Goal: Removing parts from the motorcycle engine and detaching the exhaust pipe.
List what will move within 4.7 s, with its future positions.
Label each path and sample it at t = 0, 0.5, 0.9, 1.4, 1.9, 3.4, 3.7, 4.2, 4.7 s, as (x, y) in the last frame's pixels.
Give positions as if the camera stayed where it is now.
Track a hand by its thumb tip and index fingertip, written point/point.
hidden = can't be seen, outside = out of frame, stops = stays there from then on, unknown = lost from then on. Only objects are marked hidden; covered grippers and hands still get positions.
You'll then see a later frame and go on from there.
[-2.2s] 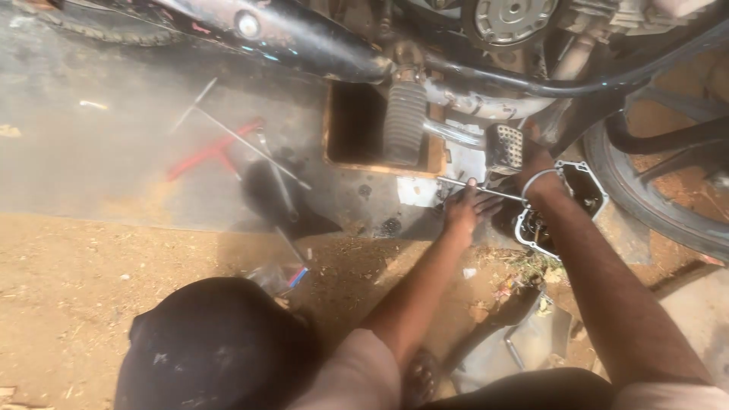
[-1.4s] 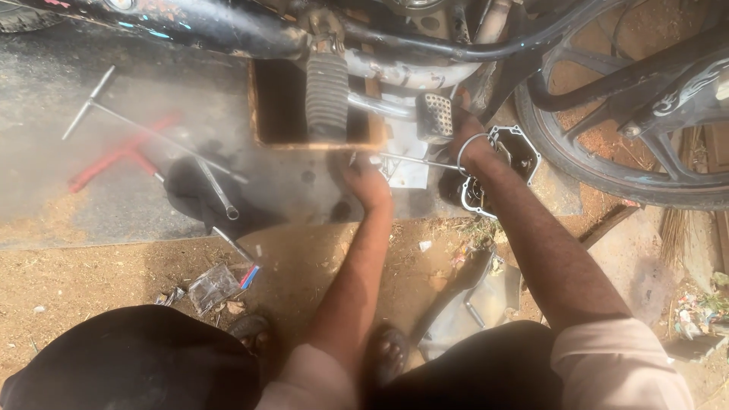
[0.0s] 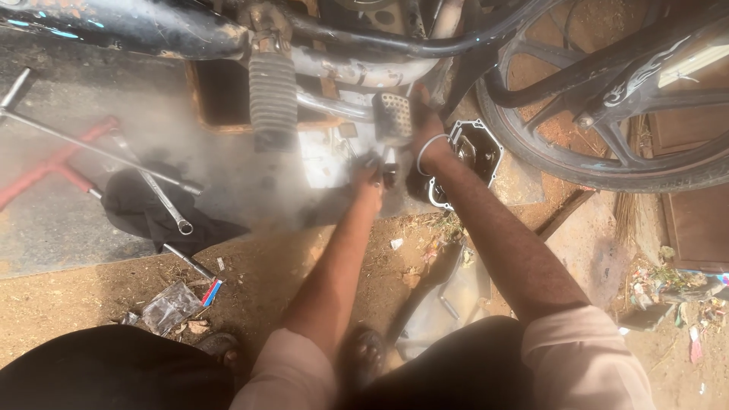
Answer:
left hand: (375, 151)/(387, 155) (381, 164)/(387, 168) (413, 206)/(404, 202) (384, 173)/(356, 149) (369, 148)/(376, 175) (400, 184)/(371, 171) (399, 177)/(378, 156) (375, 157)/(388, 168) (393, 187)/(399, 195)
right hand: (423, 86)/(403, 99) (426, 90)/(409, 98) (414, 93)/(416, 88) (422, 87)/(407, 98) (417, 92)/(404, 94) (426, 89)/(410, 96) (420, 97)/(398, 121) (396, 141)/(401, 110) (396, 142)/(404, 121)

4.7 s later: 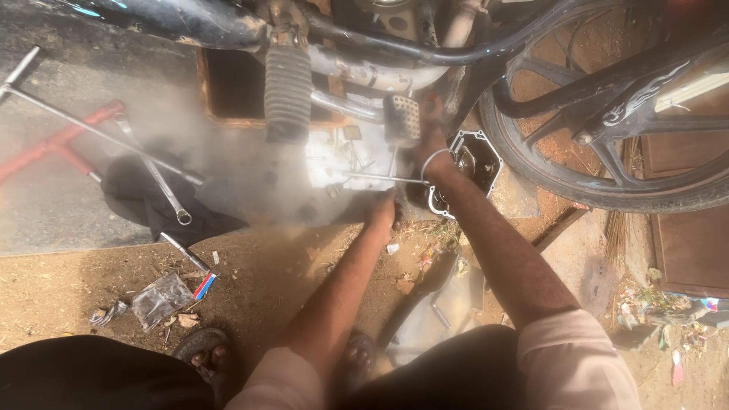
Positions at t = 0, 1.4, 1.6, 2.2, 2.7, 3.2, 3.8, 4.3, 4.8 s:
small steel T-handle socket wrench: (392, 171) (413, 221) (397, 220) (388, 202) stops
long steel T-handle socket wrench: (93, 131) (93, 131) (93, 131) (74, 134) (103, 134) outside hidden outside outside
silver double-ended ring spanner: (154, 172) (154, 172) (154, 172) (154, 172) (154, 172) (294, 241) (178, 183) (164, 124) outside
left hand: (397, 191)/(403, 200) (355, 157)/(350, 152) (381, 172)/(378, 167) outside (27, 81)/outside outside unknown
right hand: (404, 147)/(413, 127) (415, 240)/(410, 237) (393, 215)/(393, 217) (299, 219)/(293, 210) (170, 212)/(174, 195) (325, 270)/(315, 252) (146, 262)/(176, 248) (143, 181)/(140, 186) outside

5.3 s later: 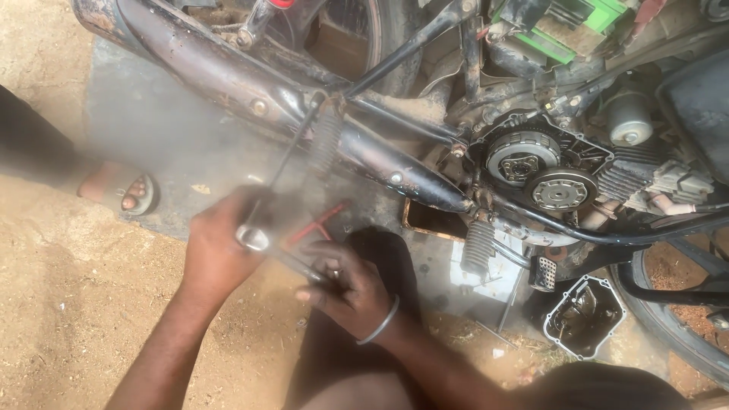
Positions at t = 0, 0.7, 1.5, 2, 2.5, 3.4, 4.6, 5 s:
long steel T-handle socket wrench: (282, 166) (297, 155) (303, 162) (315, 175) (279, 190) (247, 188) (279, 181) (287, 168)
silver double-ended ring spanner: (298, 265) (322, 234) (346, 256) (359, 245) (250, 168) (182, 166) (380, 220) (430, 125)
left hand: (270, 221)/(266, 194) (299, 211)/(276, 176) (291, 233)/(290, 220) (294, 248)/(303, 241) (199, 231)/(245, 252) (220, 207)/(189, 195) (261, 246)/(234, 209) (244, 230)/(254, 193)
right hand: (303, 286)/(303, 257) (381, 257)/(336, 227) (516, 291)/(443, 278) (547, 256)/(451, 242) (48, 166)/(74, 168) (155, 181)/(153, 180) (449, 228)/(407, 227) (435, 164)/(429, 142)

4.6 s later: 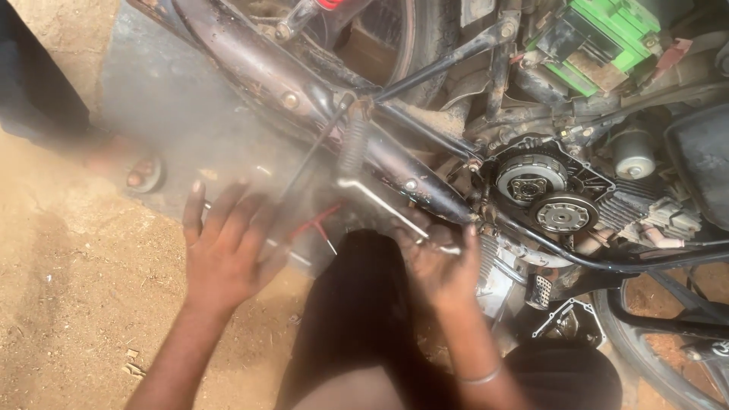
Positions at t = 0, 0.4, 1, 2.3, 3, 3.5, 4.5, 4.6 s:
long steel T-handle socket wrench: (298, 173) (309, 162) (311, 151) (317, 152) (313, 157) (316, 153) (299, 167) (280, 191)
silver double-ended ring spanner: (399, 216) (455, 131) (359, 266) (326, 279) (332, 261) (361, 234) hidden hidden
left hand: (283, 232)/(264, 193) (268, 216)/(282, 180) (276, 196)/(289, 174) (290, 198)/(302, 173) (301, 191)/(270, 201) (309, 192)/(284, 204) (267, 194)/(294, 193) (248, 194)/(282, 196)
right hand: (467, 227)/(425, 224) (458, 166)/(453, 145) (397, 278)/(387, 268) (333, 291)/(319, 294) (341, 268)/(351, 295) (384, 263)/(384, 217) unknown

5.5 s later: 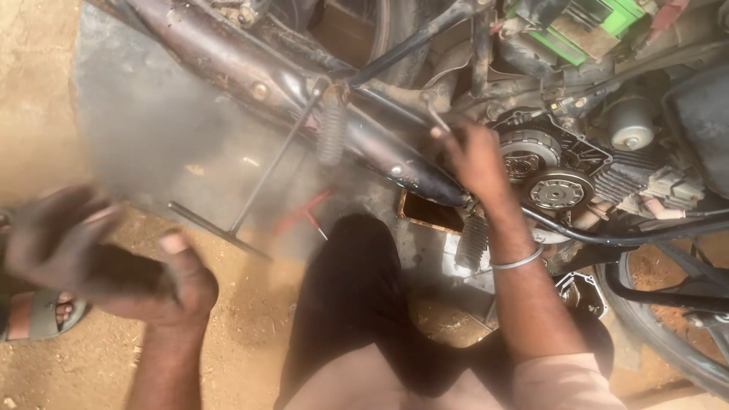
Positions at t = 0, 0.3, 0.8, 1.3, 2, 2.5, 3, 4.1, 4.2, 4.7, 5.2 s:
silver double-ended ring spanner: (447, 129) (424, 161) (443, 182) (438, 175) (429, 80) (393, 60) (479, 97) (379, 40) (379, 38) (363, 48) (388, 62)
left hand: (184, 206)/(129, 183) (318, 55)/(320, 50) (327, 65)/(301, 58) (313, 64)/(301, 56) (328, 65)/(310, 57) (329, 58)/(328, 55) (329, 57)/(332, 56) (311, 55)/(321, 61) (310, 55)/(322, 61) (308, 56)/(319, 59) (312, 62)/(315, 64)
right hand: (442, 126)/(446, 112) (424, 175)/(427, 152) (442, 193)/(445, 176) (439, 192)/(445, 174) (436, 95)/(436, 81) (399, 41)/(394, 43) (471, 84)/(457, 94) (386, 42)/(373, 41) (383, 38)/(371, 39) (386, 38)/(373, 35) (433, 55)/(432, 52)

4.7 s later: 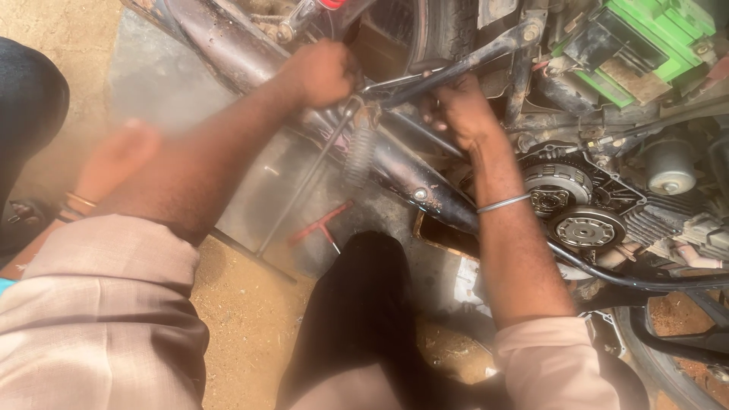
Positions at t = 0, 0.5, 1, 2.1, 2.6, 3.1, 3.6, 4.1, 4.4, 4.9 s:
long steel T-handle socket wrench: (302, 186) (302, 186) (302, 186) (306, 164) (296, 147) (298, 161) (294, 160) (280, 155) stops
silver double-ended ring spanner: (404, 80) (428, 97) (441, 105) (431, 112) (426, 110) (424, 106) (423, 108) (412, 111) (414, 105) (427, 103)
left hand: (348, 79)/(358, 83) (351, 85)/(354, 86) (358, 86)/(363, 87) (250, 246)/(284, 206) (248, 165)/(250, 166) (271, 182)/(249, 210) (257, 190)/(246, 201) (242, 191)/(227, 201) (239, 190)/(225, 199) (285, 201)/(231, 203)
right hand: (430, 74)/(417, 68) (475, 98)/(474, 94) (423, 156)/(458, 97) (430, 136)/(448, 109) (425, 134)/(445, 104) (421, 133)/(441, 103) (415, 131)/(442, 95) (416, 135)/(442, 97) (410, 140)/(443, 102) (475, 91)/(481, 75)

